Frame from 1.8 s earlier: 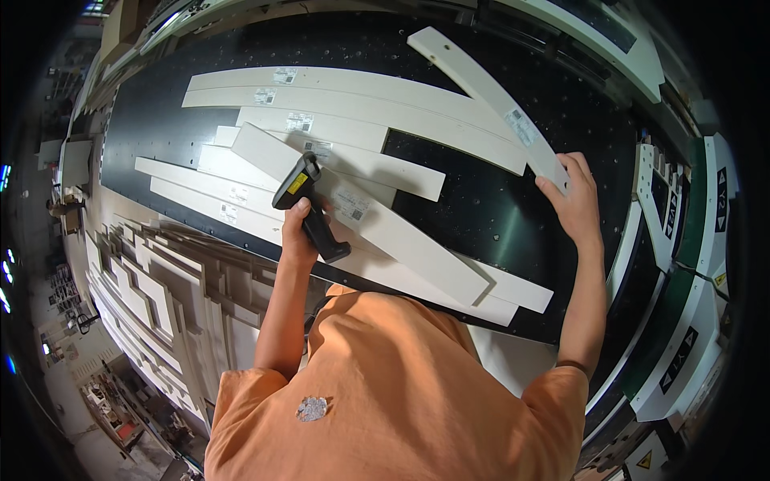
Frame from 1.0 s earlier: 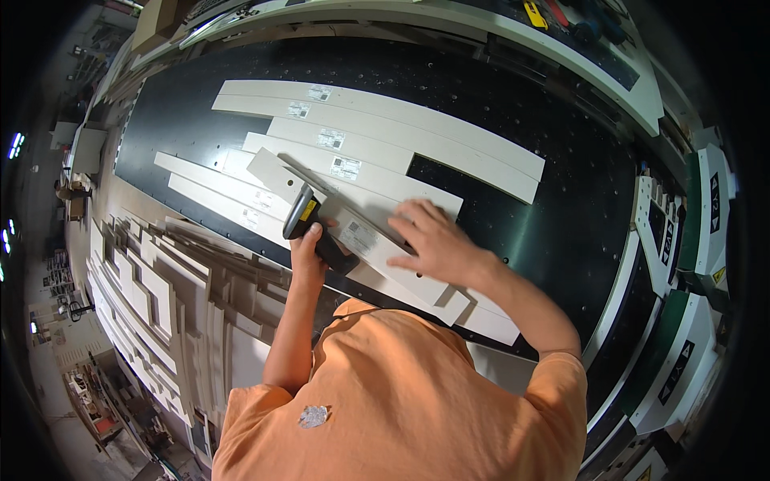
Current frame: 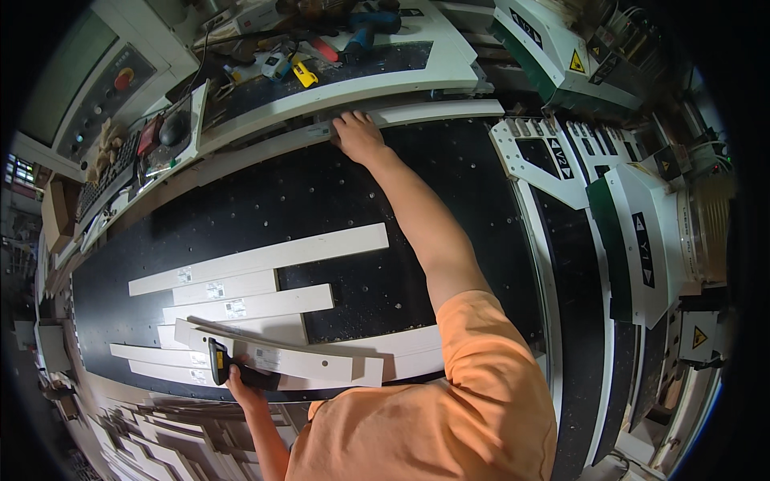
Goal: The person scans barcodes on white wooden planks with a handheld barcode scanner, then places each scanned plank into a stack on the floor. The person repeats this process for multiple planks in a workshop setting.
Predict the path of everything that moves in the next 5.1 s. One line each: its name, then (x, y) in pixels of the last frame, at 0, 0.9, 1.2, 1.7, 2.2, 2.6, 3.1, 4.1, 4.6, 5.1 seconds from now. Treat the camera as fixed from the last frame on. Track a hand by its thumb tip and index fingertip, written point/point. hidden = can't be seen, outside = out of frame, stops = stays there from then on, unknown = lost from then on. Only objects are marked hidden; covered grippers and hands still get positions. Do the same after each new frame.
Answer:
black handheld barcode scanner: (229, 366) (241, 354) (238, 363) outside outside outside outside outside outside outside
short white plank with two holes: (272, 358) (278, 335) (273, 338) outside outside outside outside outside outside outside
medium white plank with label: (289, 349) (287, 341) (269, 354) outside outside outside outside outside outside outside
long white plank with drilled holes: (343, 126) (361, 115) (326, 109) hidden hidden hidden hidden hidden hidden hidden
left hand: (230, 366)/(240, 358) (246, 353)/(245, 342) (247, 362)/(245, 354) outside outside outside outside outside outside outside
right hand: (337, 141)/(340, 123) (368, 124)/(378, 118) (361, 138)/(365, 132) outside outside outside outside outside outside outside

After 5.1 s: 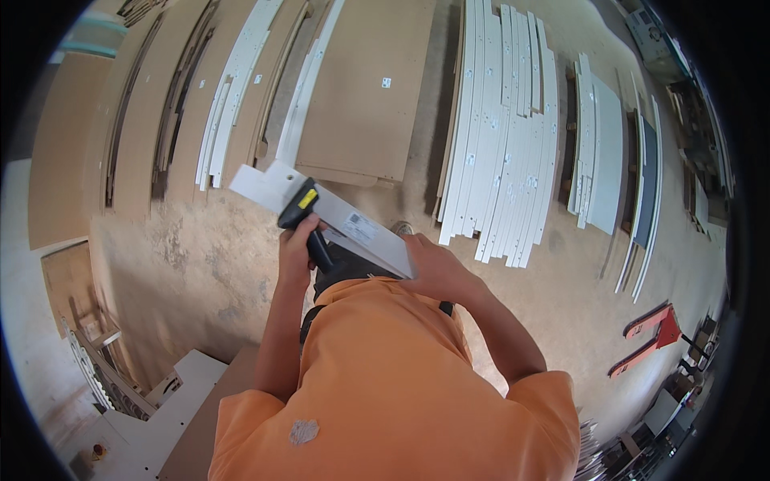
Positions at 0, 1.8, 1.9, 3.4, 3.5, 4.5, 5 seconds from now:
black handheld barcode scanner: (303, 214) (259, 192) (264, 192) (378, 409) (383, 418) outside outside
short white plank with two holes: (343, 219) (313, 128) (313, 128) hidden hidden hidden hidden
medium white plank with label: (249, 183) (293, 121) (293, 121) hidden hidden hidden hidden
long narrow white strip: hidden hidden hidden (352, 405) (354, 411) outside outside
left hand: (311, 214)/(322, 229) (261, 202)/(261, 208) (266, 204)/(267, 210) (365, 412)/(370, 404) (372, 423)/(376, 413) outside outside
right hand: (401, 284)/(405, 242) (312, 186)/(321, 186) (320, 194)/(329, 193) (329, 377)/(322, 376) (331, 385)/(323, 384) outside outside

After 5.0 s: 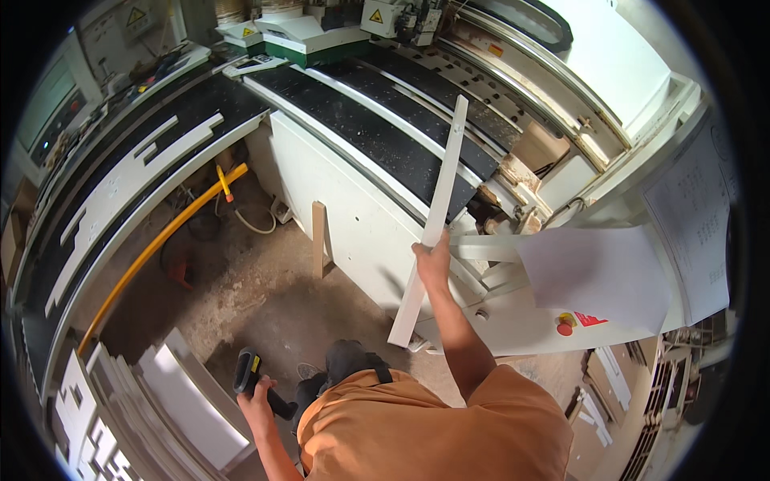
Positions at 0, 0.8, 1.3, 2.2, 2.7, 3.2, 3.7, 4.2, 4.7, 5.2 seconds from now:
black handheld barcode scanner: (250, 376) (214, 265) (149, 277) (106, 201) (108, 177) (112, 178) (114, 176) stops
long narrow white strip: (436, 222) (460, 158) stops
yellow air blow gun: (224, 183) (224, 183) (238, 186) (123, 187) (140, 171) (191, 167) (124, 154) (99, 164) (87, 169) (80, 167)
left hand: (263, 380)/(264, 378) (224, 266)/(224, 271) (156, 276)/(158, 282) (108, 195)/(114, 202) (111, 170)/(115, 176) (115, 173)/(121, 176) (115, 171)/(120, 175) stops
right hand: (416, 244)/(438, 226) (317, 176)/(325, 167) (238, 201)/(246, 198) (161, 214)/(167, 222) (166, 204)/(175, 215) (232, 198)/(238, 208) (159, 172)/(160, 186) (132, 163)/(138, 179) (117, 174)/(122, 182) (94, 170)/(106, 166)

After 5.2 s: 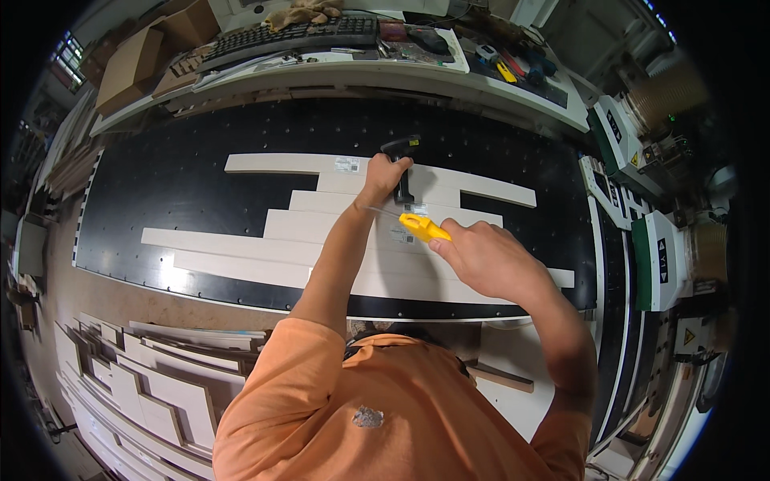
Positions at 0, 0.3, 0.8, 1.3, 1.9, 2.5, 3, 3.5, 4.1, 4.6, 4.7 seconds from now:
black handheld barcode scanner: (402, 159) (402, 158) (395, 157) (386, 155) (375, 152) (373, 154) (374, 154) (348, 176) (347, 211) (350, 206) (352, 205)
long white plank with drilled holes: (415, 102) (415, 102) (415, 102) (415, 102) (415, 102) (415, 102) (415, 102) (415, 102) (415, 102) (465, 113) (469, 124)
yellow air blow gun: (422, 227) (428, 214) (459, 298) (532, 352) (545, 331) (540, 327) (533, 331) hidden hidden hidden hidden
left hand: (411, 161)/(399, 169) (411, 161)/(398, 170) (403, 159)/(392, 168) (394, 153)/(388, 164) (386, 151)/(381, 157) (384, 150)/(381, 158) (384, 154)/(380, 157) (357, 174)/(355, 184) (353, 213)/(356, 223) (359, 210)/(361, 221) (361, 208)/(361, 219)
right hand: (437, 246)/(454, 249) (437, 240)/(455, 241) (474, 311)/(467, 316) (539, 359)/(529, 353) (552, 339)/(540, 340) (553, 335)/(540, 332) (543, 327)/(536, 321) (562, 330)/(565, 331) (511, 151)/(517, 137) (453, 121)/(452, 109) (459, 133)/(454, 121)

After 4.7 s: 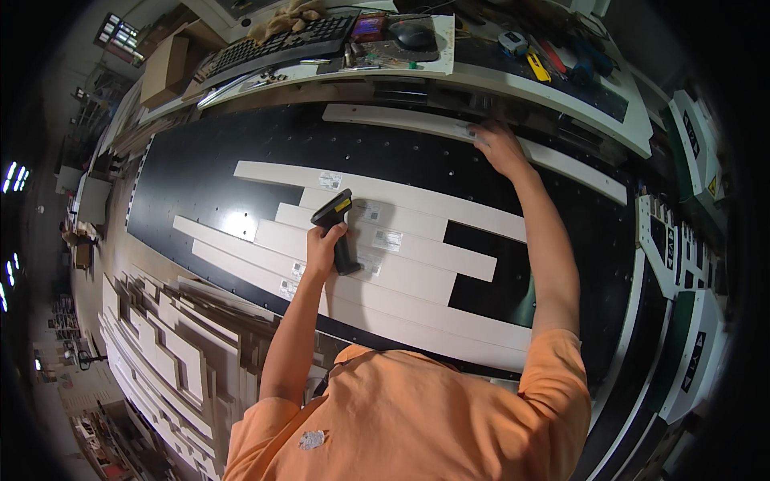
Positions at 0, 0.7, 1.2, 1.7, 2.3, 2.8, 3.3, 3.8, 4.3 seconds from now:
black handheld barcode scanner: (336, 220) (313, 253) (298, 254) (294, 252) (309, 245) (192, 421) outside outside outside
long white plank with drilled holes: (484, 133) (364, 264) (368, 268) (367, 271) (360, 260) (219, 425) outside outside outside
long white plank with label: (391, 192) (395, 193) (487, 137) (544, 128) (544, 128) hidden hidden hidden hidden
left hand: (342, 224)/(346, 234) (323, 253)/(327, 255) (302, 255)/(311, 256) (300, 255)/(308, 257) (320, 248)/(323, 248) (206, 423)/(203, 413) outside outside outside
right hand: (479, 142)/(475, 127) (390, 220)/(395, 178) (510, 154)/(526, 143) (543, 139)/(556, 139) (555, 153)/(559, 150) (392, 370)/(354, 317) (316, 463)/(298, 457) outside/(305, 479) outside

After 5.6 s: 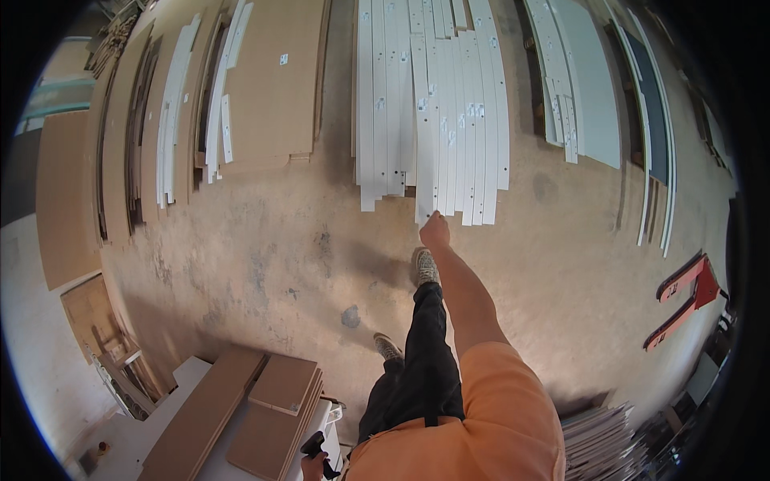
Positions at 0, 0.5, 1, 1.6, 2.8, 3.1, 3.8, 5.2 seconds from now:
black handheld barcode scanner: (315, 450) (296, 394) (320, 342) (417, 426) outside outside outside outside
left hand: (323, 454)/(323, 455) (304, 398)/(301, 399) (325, 356)/(319, 353) (404, 431)/(409, 420) outside outside outside outside
right hand: (425, 225)/(431, 219) (422, 287)/(424, 286) (414, 410)/(416, 410) (377, 446)/(374, 443) outside outside outside outside

